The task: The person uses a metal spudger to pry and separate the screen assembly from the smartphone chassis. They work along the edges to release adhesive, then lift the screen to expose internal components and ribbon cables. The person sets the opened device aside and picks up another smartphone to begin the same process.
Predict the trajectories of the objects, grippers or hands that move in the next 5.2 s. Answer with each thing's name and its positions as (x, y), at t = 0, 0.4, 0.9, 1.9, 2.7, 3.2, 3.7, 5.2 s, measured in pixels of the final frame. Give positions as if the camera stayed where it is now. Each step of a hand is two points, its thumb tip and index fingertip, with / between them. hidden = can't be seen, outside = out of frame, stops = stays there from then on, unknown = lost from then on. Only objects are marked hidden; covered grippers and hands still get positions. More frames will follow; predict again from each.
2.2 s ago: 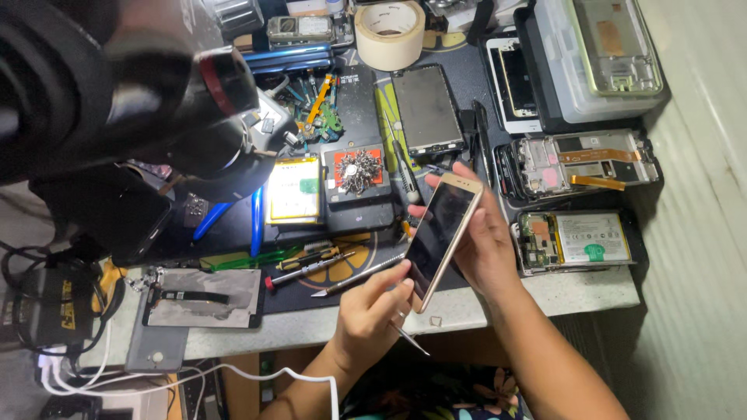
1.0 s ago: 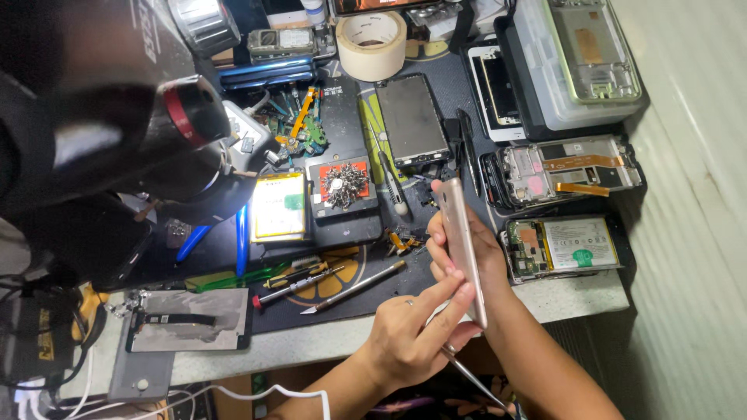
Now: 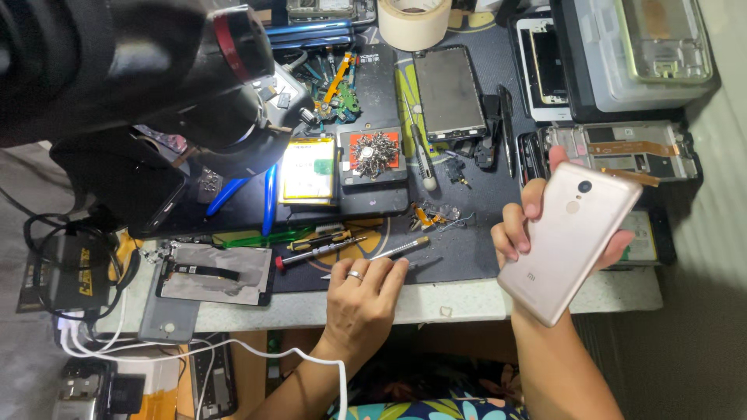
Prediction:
gold smartphone: (568, 241) (562, 240) (568, 243) (546, 268) (510, 261) (509, 250) (505, 249) (514, 252)
metal tweezers: (413, 268) (401, 250) (382, 257) stops
red-capped precision screwdriver: (319, 251) (319, 251) (319, 251) (319, 251) (319, 251) (319, 251) (319, 251) (361, 243)
left hand: (394, 281)/(401, 258) (380, 270)/(389, 249) (336, 263)/(344, 252) (368, 199)/(365, 195) (326, 254)/(318, 250) (319, 263)/(328, 248) (324, 262)/(335, 248) (333, 261)/(356, 232)
right hand: (645, 241)/(557, 158) (635, 239)/(550, 163) (652, 238)/(562, 167) (584, 224)/(552, 179) (544, 254)/(539, 183) (545, 228)/(538, 177) (542, 227)/(537, 176) (554, 243)/(556, 195)

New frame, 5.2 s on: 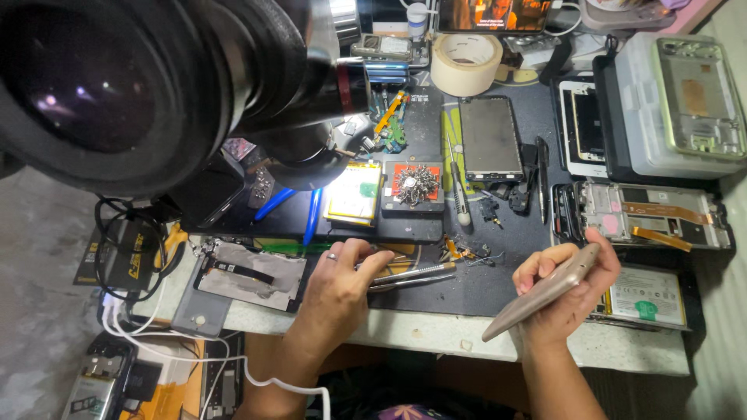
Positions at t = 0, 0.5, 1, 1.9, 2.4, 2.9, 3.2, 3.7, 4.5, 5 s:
gold smartphone: (542, 292) (538, 289) (574, 299) (559, 302) (554, 296) (551, 298) (549, 298) (550, 298) (550, 301) (546, 293)
metal craft knife: (409, 274) (409, 274) (409, 274) (409, 274) (409, 274) (409, 274) (409, 274) (434, 253) (436, 267) (434, 294)
red-capped precision screwdriver: (394, 260) (409, 296) (417, 302) (399, 295) (387, 283) (392, 288) stops
left hand: (360, 277)/(388, 252) (410, 312)/(427, 292) (416, 319)/(432, 297) (422, 315)/(435, 293) (413, 301)/(422, 279) (369, 283)/(382, 265) (370, 282)/(381, 275) (416, 268)/(418, 266) (428, 270)/(430, 259) (445, 303)/(445, 285)
right hand: (583, 286)/(586, 242) (574, 286)/(588, 244) (625, 279)/(637, 252) (610, 289)/(620, 259) (596, 285)/(611, 260) (598, 284)/(607, 261) (596, 293)/(605, 262) (592, 295)/(607, 263) (585, 307)/(616, 274) (580, 290)/(622, 296)

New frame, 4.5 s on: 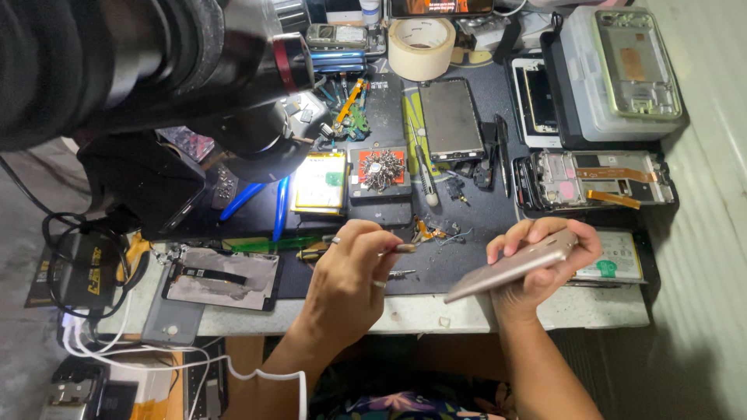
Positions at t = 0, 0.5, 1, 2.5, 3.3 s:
gold smartphone: (511, 267) (509, 260) (486, 273) (474, 248) (531, 229)
metal craft knife: (394, 250) (397, 275) (357, 286) (364, 274) (453, 242)
left hand: (391, 253)/(391, 241) (413, 283)/(410, 265) (398, 281)/(388, 267) (402, 265)/(396, 251) (486, 249)/(487, 235)
right hand: (542, 269)/(568, 233) (539, 253)/(577, 253) (507, 288)/(524, 281) (496, 261)/(515, 246) (473, 250)/(585, 203)

